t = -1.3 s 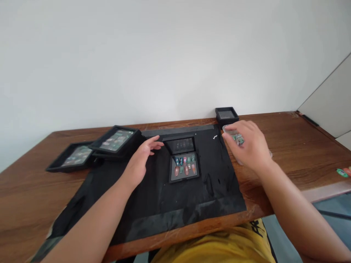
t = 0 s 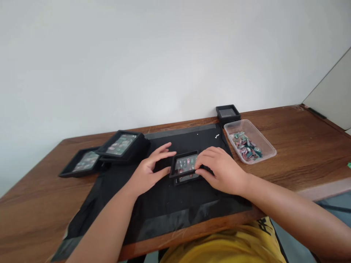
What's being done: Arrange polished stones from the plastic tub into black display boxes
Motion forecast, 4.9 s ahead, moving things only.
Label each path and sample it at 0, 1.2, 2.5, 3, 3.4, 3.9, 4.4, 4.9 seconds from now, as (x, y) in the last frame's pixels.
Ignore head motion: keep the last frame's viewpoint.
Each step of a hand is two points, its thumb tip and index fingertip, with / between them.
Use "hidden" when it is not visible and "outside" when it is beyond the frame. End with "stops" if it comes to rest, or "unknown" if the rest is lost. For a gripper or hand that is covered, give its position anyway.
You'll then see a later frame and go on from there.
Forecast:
black display box filled with colorful stones: (185, 167) (188, 168) (115, 141) (120, 140) (113, 141) stops
black display box filled with pale stones: (86, 161) (86, 161) (86, 161) (86, 161) (72, 171) stops
left hand: (172, 165)/(175, 154) (183, 185)/(180, 151) (129, 145)/(96, 136) (135, 147)/(95, 136) (133, 148)/(88, 141) (133, 150)/(82, 142) unknown
right hand: (196, 170)/(196, 171) (196, 169)/(194, 162) (220, 145)/(218, 143) (239, 127)/(239, 124) (236, 136)/(235, 129) (239, 146)/(232, 137) (241, 131)/(236, 127) (241, 134)/(237, 126)

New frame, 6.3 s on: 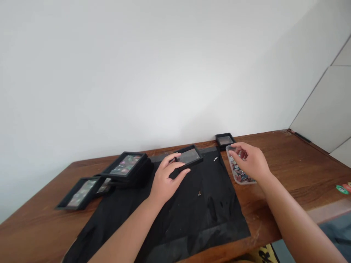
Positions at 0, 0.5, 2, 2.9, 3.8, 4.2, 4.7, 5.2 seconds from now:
black hinged display box with clear window: (187, 157) (195, 167) (197, 192) (201, 175) (203, 171) (191, 172) (186, 190) (188, 193)
left hand: (187, 164)/(185, 164) (193, 178)/(187, 182) (201, 218)/(196, 174) (194, 186)/(201, 173) (194, 185)/(200, 169) (179, 169)/(182, 156) (184, 166)/(185, 158) (187, 179)/(181, 165)
right hand: (230, 152)/(230, 148) (195, 180)/(208, 148) (202, 215)/(197, 170) (201, 185)/(211, 156) (198, 185)/(212, 151) (201, 184)/(203, 157) (199, 208)/(198, 197) (214, 169)/(217, 173)

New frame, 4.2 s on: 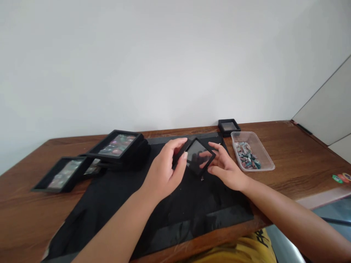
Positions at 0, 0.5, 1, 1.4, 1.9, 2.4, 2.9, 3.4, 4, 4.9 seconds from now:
black hinged display box with clear window: (197, 157) (190, 176) (189, 178) (189, 178) (189, 178) (189, 173) (193, 172) stops
small gray-white polished stone: hidden hidden hidden hidden hidden hidden (207, 161) (207, 170) (207, 163) (206, 169)
left hand: (183, 153)/(186, 140) (187, 151)/(188, 142) (188, 164)/(181, 150) (187, 166)/(175, 166) (188, 162)/(173, 166) (185, 153)/(181, 151) (190, 158)/(177, 132) (211, 175)/(211, 165) (202, 165)/(204, 168) (187, 176)/(181, 179)
right hand: (206, 170)/(208, 142) (202, 192)/(200, 182) (221, 156)/(222, 159) (242, 152)/(243, 150) (240, 139)/(238, 143) (238, 142)/(237, 142) (208, 159)/(212, 163) (209, 164)/(211, 170) (210, 162)/(211, 166) (207, 164)/(211, 170)

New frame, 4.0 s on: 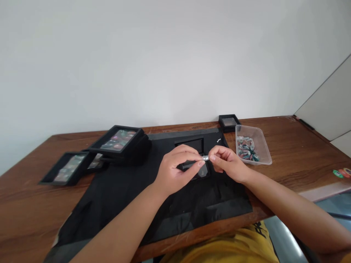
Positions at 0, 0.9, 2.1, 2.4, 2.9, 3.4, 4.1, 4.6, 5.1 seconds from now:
small gray-white polished stone: (206, 158) (206, 164) (201, 170) (201, 170) (201, 169) (201, 168) (198, 166) stops
small gray-green polished stone: (202, 159) hidden (187, 169) (188, 169) (190, 169) (187, 170) (190, 171) hidden hidden
left hand: (202, 159)/(203, 162) (187, 171)/(182, 174) (186, 171)/(182, 174) (188, 176)/(184, 179) (189, 171)/(192, 170) (186, 173)/(187, 169) (188, 172)/(189, 172) stops
right hand: (209, 157)/(211, 161) (207, 159)/(211, 165) (200, 177)/(202, 168) (201, 174)/(201, 169) (202, 174)/(201, 168) (203, 173)/(201, 167) (199, 170)/(196, 164) stops

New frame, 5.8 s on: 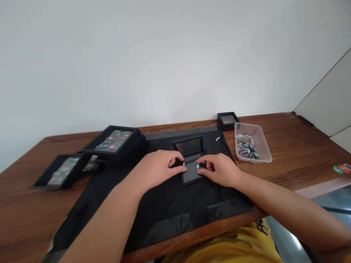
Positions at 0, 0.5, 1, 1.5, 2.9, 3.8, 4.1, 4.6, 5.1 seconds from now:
small gray-white polished stone: (197, 167) (198, 166) (194, 164) (189, 165) (189, 164) (189, 164) (189, 164) (188, 163) (194, 166)
small pink polished stone: hidden hidden hidden hidden hidden (212, 146) (213, 144) (208, 147) (204, 152)
left hand: (184, 165)/(181, 164) (184, 165)/(182, 166) (182, 167)/(182, 166) (184, 164)/(182, 166) (184, 174)/(168, 179) (188, 166)/(186, 162) (188, 164)/(188, 161) (185, 166)/(189, 162) (187, 165)/(189, 167)
right hand: (199, 172)/(196, 165) (198, 172)/(196, 165) (196, 169)/(192, 163) (191, 169)/(187, 163) (240, 145)/(236, 143) (213, 146)/(210, 145) (216, 144)/(212, 146) (212, 148)/(206, 151) (210, 154)/(201, 158)

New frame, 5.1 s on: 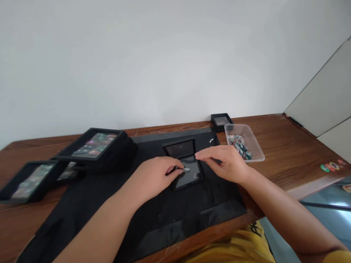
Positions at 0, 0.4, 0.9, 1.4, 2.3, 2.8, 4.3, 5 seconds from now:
small pink polished stone: (196, 156) (194, 159) (189, 167) hidden hidden hidden (188, 166) (185, 168)
left hand: (179, 169)/(182, 171) (188, 170)/(185, 167) (186, 170)/(186, 165) (186, 168)/(185, 172) (183, 166)/(176, 174) (186, 166)/(177, 172) (190, 172)/(188, 156) (177, 148)/(176, 139)
right hand: (202, 157)/(193, 161) (199, 161)/(190, 164) (193, 166)/(186, 168) (192, 171)/(183, 169) (194, 168)/(185, 168) (194, 159)/(187, 164) (188, 168)/(182, 162) (187, 169)/(185, 171)

